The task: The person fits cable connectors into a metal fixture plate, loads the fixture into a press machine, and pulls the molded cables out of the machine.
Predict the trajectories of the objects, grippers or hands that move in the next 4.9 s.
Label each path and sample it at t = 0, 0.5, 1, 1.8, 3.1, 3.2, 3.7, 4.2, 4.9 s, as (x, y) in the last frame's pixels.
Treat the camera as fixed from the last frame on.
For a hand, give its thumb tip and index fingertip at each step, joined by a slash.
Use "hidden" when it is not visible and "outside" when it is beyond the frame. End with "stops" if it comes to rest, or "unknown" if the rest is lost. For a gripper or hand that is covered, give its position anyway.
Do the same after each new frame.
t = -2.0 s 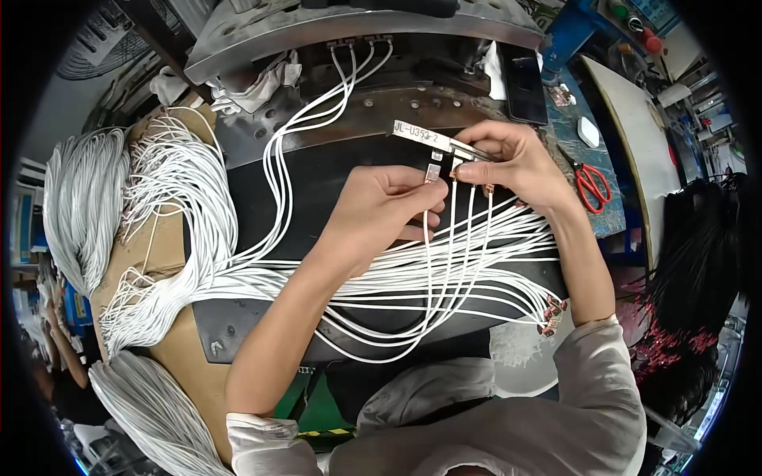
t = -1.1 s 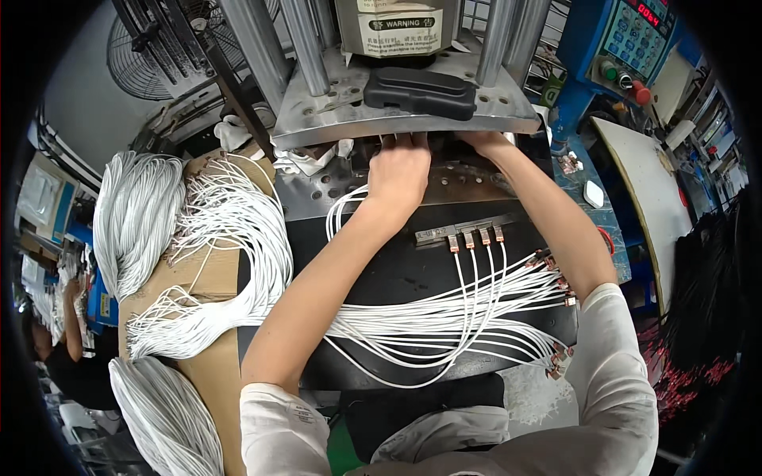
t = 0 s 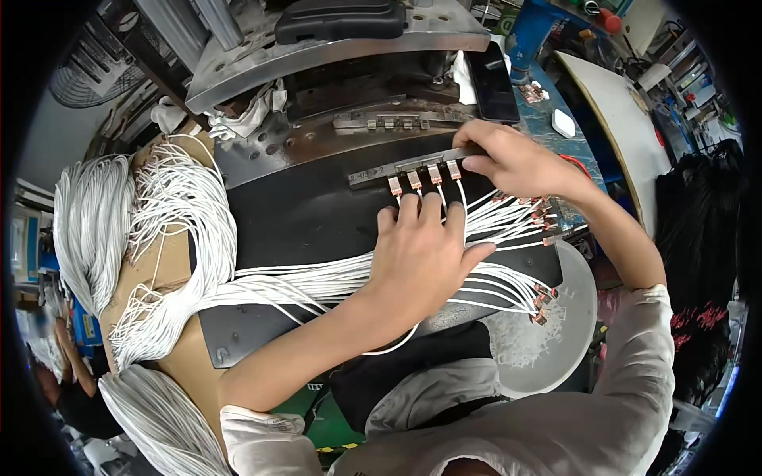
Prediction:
bunch of four white cables: (438, 280) (365, 209) (378, 207) (383, 205) (263, 167) (251, 181) stops
bunch of four white cables: hidden hidden hidden hidden hidden hidden (353, 179) (354, 202) (482, 222)
left hand: (477, 251)/(451, 220) (393, 110)/(375, 115) (381, 122)/(363, 121) (309, 358)/(317, 352) (329, 200)/(323, 182) (357, 247)/(353, 231) (328, 241)/(323, 232) (306, 246)/(302, 235) (529, 207)/(526, 214)
right hand: (468, 157)/(460, 141) (408, 50)/(401, 37) (389, 64)/(387, 46) (503, 313)/(482, 301) (447, 139)/(435, 135) (440, 139)/(429, 137) (491, 234)/(479, 198) (439, 254)/(435, 226) (553, 159)/(551, 153)

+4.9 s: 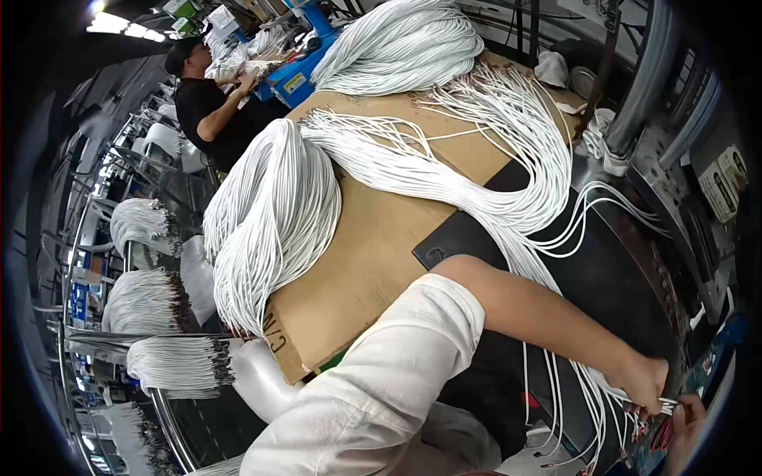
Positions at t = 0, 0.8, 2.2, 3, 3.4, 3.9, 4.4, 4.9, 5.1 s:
metal fixture plate: hidden hidden hidden hidden hidden hidden (665, 276) (670, 294) (670, 294)
metal fixture plate: (658, 284) (656, 276) (658, 292) (656, 312) (643, 318) (654, 319) (654, 319) (654, 319) (649, 310)
bunch of four white cables: (588, 200) (588, 200) (588, 200) (588, 200) (588, 200) (580, 192) (577, 166) hidden hidden
bunch of four white cables: (613, 390) (574, 375) (624, 385) (628, 387) (621, 388) (632, 388) (632, 388) (632, 388) (615, 392)
left hand: (649, 416)/(641, 418) (633, 355)/(631, 352) (634, 343)/(627, 348) (642, 329)/(628, 344) (639, 330)/(622, 340) (658, 243)/(666, 234) (529, 111)/(528, 98) (618, 398)/(636, 368) (622, 384)/(630, 357)
right hand: (675, 408)/(677, 403) (663, 318)/(674, 307) (661, 325)/(650, 318) (647, 338)/(651, 323) (638, 343)/(647, 318) (697, 229)/(701, 219) (683, 319)/(693, 309) (667, 362)/(672, 352) (662, 341)/(663, 329)

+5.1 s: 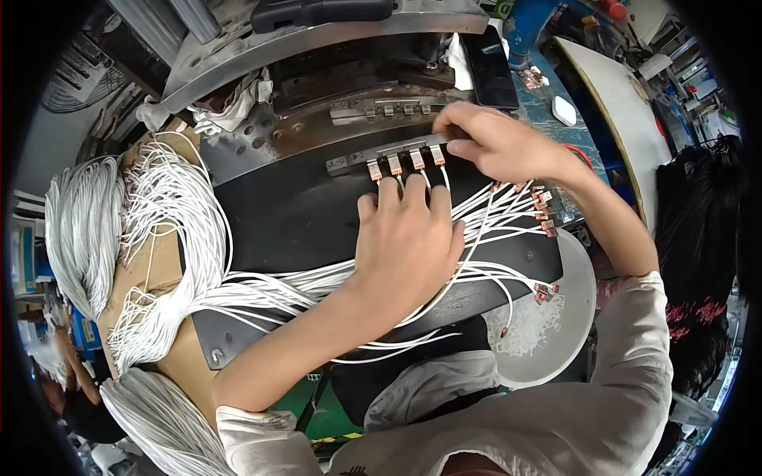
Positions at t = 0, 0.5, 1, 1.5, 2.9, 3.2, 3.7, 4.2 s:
bunch of four white cables: (435, 268) (336, 199) (339, 204) (259, 185) stops
bunch of four white cables: hidden hidden hidden hidden (426, 228) (422, 210) (458, 266) (405, 283)
left hand: (459, 224)/(434, 199) (357, 97)/(340, 101) (359, 112)/(336, 95) (299, 372)/(315, 351) (368, 285)/(357, 242) (361, 260)/(352, 228) (539, 182)/(539, 189) (414, 180)/(424, 180)
right hand: (455, 141)/(443, 131) (373, 25)/(368, 19) (381, 62)/(378, 34) (489, 330)/(482, 325) (502, 239)/(488, 206) (520, 185)/(511, 163) (530, 151)/(514, 147) (417, 120)/(426, 89)

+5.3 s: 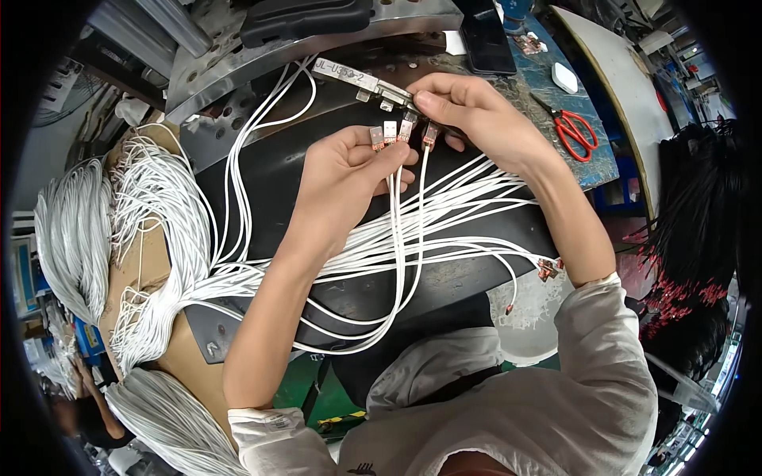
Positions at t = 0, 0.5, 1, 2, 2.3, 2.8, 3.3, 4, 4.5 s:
metal fixture plate: (371, 86) (391, 96) (424, 96) (403, 109) (397, 114) (397, 114) (397, 114) (363, 111) hidden
bunch of four white cables: (236, 173) (236, 173) (236, 173) (236, 173) (236, 173) (262, 144) (179, 175) hidden hidden
bunch of four white cables: (405, 256) (416, 260) (435, 246) (427, 230) (426, 226) (426, 226) (426, 226) (418, 233) (334, 175)
left hand: (407, 146)/(406, 143) (405, 140)/(407, 146) (418, 140)/(415, 158) (386, 136)/(375, 139) (356, 105)/(351, 90) (341, 65)/(334, 59) (145, 187)/(122, 171) (460, 203)/(426, 178) (359, 76)/(330, 78)
right hand: (415, 95)/(405, 107) (423, 131)/(414, 114) (444, 119)/(436, 98) (419, 88)/(419, 79) (409, 42)/(404, 29) outside (391, 64)/(384, 48) (419, 98)/(405, 91) outside

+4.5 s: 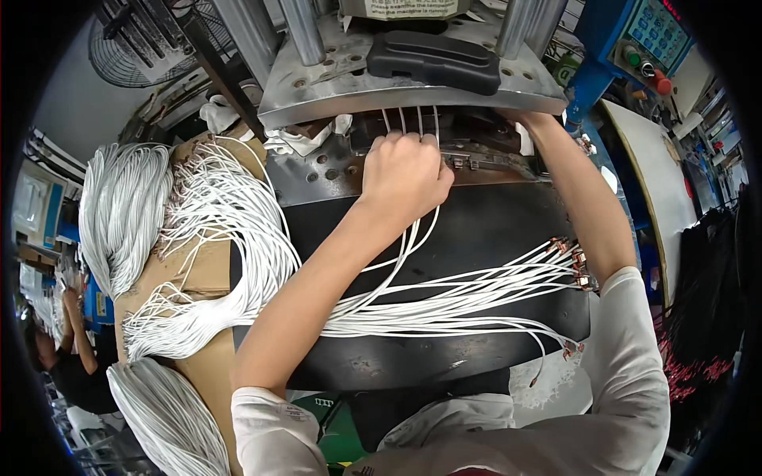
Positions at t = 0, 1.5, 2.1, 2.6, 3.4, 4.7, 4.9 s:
bunch of four white cables: (407, 244) (438, 190) (438, 190) (383, 188) (336, 218) stops
bunch of four white cables: hidden hidden hidden hidden (420, 262) (514, 285) (520, 299)
left hand: (448, 163)/(422, 157) (355, 364)/(345, 352) (411, 393)/(415, 397) (410, 223)/(404, 212) (408, 296)/(399, 279) (610, 292)/(594, 301) (607, 254)/(602, 265)
right hand: (473, 88)/(463, 69) (516, 368)/(489, 368) (488, 372)/(492, 343) (503, 334)/(492, 304) (457, 317)/(439, 251) (653, 182)/(638, 176) (637, 179)/(580, 181)

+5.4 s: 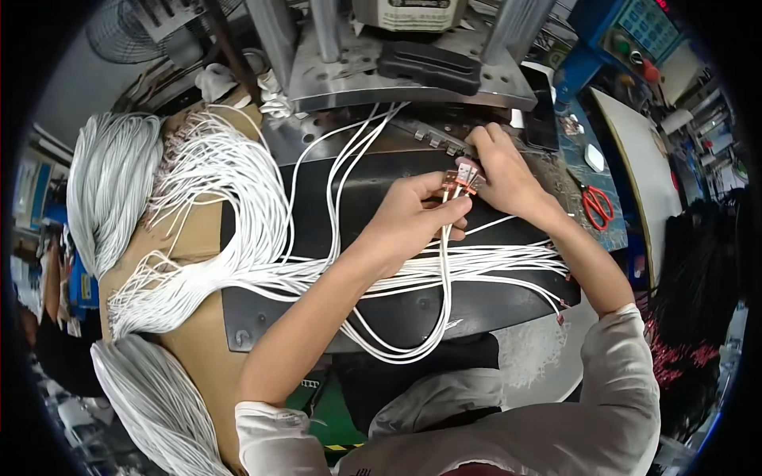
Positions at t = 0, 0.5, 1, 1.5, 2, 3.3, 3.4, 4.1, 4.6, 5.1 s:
metal fixture plate: (438, 139) (462, 140) (452, 141) (450, 151) (463, 162) (458, 177) (458, 177) (458, 177) (460, 175) hidden
bunch of four white cables: (333, 178) (333, 178) (333, 178) (333, 178) (333, 178) (363, 157) (365, 152) hidden hidden hidden
bunch of four white cables: (445, 292) (452, 291) (453, 292) (450, 294) (464, 293) (478, 273) (478, 273) (478, 273) (468, 281) (422, 238)
left hand: (467, 201)/(467, 191) (470, 213)/(460, 205) (471, 210)/(461, 203) (461, 199)/(457, 200) (464, 202)/(463, 220) (433, 122)/(428, 108) (433, 120)/(426, 109) (287, 199)/(273, 172) (505, 271)/(487, 226) (474, 156)/(455, 149)
right hand: (469, 162)/(470, 134) (479, 158)/(466, 170) (476, 166)/(462, 175) (478, 170)/(464, 175) (473, 192)/(467, 177) (476, 65)/(460, 57) (477, 68)/(464, 59) (450, 132)/(445, 119) (516, 184)/(512, 169) (463, 75)/(457, 66)

